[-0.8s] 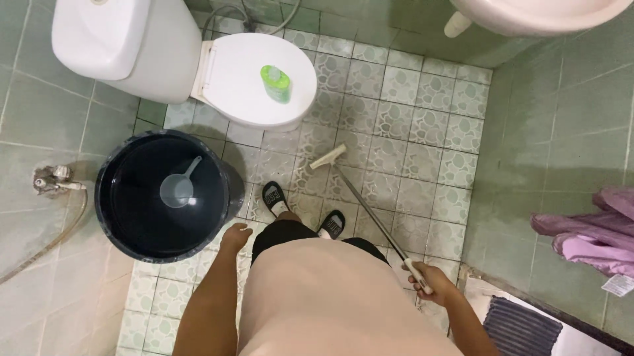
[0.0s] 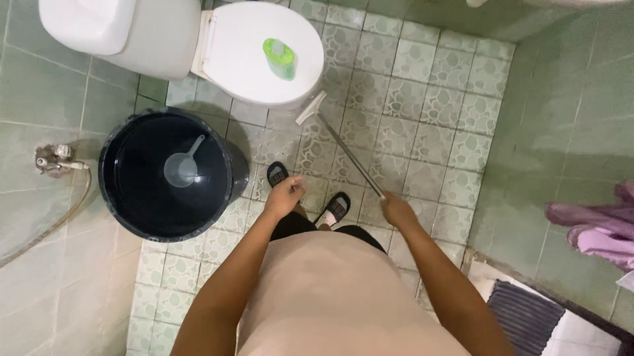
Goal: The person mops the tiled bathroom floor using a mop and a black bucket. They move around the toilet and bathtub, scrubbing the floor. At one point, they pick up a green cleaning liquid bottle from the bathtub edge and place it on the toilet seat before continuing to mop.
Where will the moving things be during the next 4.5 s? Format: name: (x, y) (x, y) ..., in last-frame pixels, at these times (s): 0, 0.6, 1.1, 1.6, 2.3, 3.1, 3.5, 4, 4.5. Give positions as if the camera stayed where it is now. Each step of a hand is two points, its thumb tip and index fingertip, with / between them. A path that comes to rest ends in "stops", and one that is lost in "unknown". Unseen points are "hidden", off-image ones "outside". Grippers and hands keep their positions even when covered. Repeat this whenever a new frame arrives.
long-handled floor scrubber with white head: (355, 162) (375, 173) (381, 177) (407, 228) (349, 143) (335, 114) (368, 117) (403, 135) (414, 125)
green cleaning liquid bottle: (280, 58) (280, 58) (280, 58) (280, 58) (280, 58) (343, 70) (490, 153) (520, 203) (536, 180)
left hand: (303, 192)/(301, 181) (299, 189)/(298, 178) (297, 199)/(297, 188) (344, 197)/(344, 186) (339, 175)/(337, 171) (318, 152)/(319, 140) (354, 126)/(353, 125) (394, 143)/(389, 144) (406, 135)/(403, 135)
right hand: (384, 203)/(384, 196) (399, 217)/(398, 205) (403, 224)/(406, 220) (414, 290)/(417, 296) (333, 178)/(341, 196) (337, 102)/(350, 95) (484, 168)/(494, 168) (500, 180)/(508, 198) (526, 174)/(531, 186)

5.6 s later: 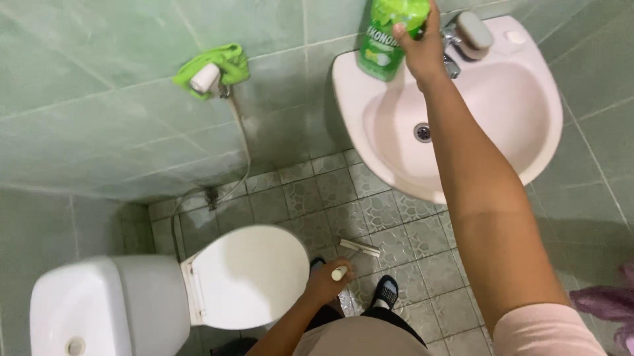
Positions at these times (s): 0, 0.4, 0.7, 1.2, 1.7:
long-handled floor scrubber with white head: (350, 258) (371, 266) (407, 271) (435, 265) (441, 252)
green cleaning liquid bottle: (389, 34) (441, 39) (441, 39) hidden hidden
left hand: (349, 275)/(349, 272) (372, 285)/(370, 274) (400, 293)/(413, 283) (382, 253)/(385, 242) (435, 272)/(443, 267)
right hand: (396, 29)/outside (408, 220)/(400, 230) (417, 288)/(397, 306) (437, 311)/(431, 310) (446, 276)/(437, 280)

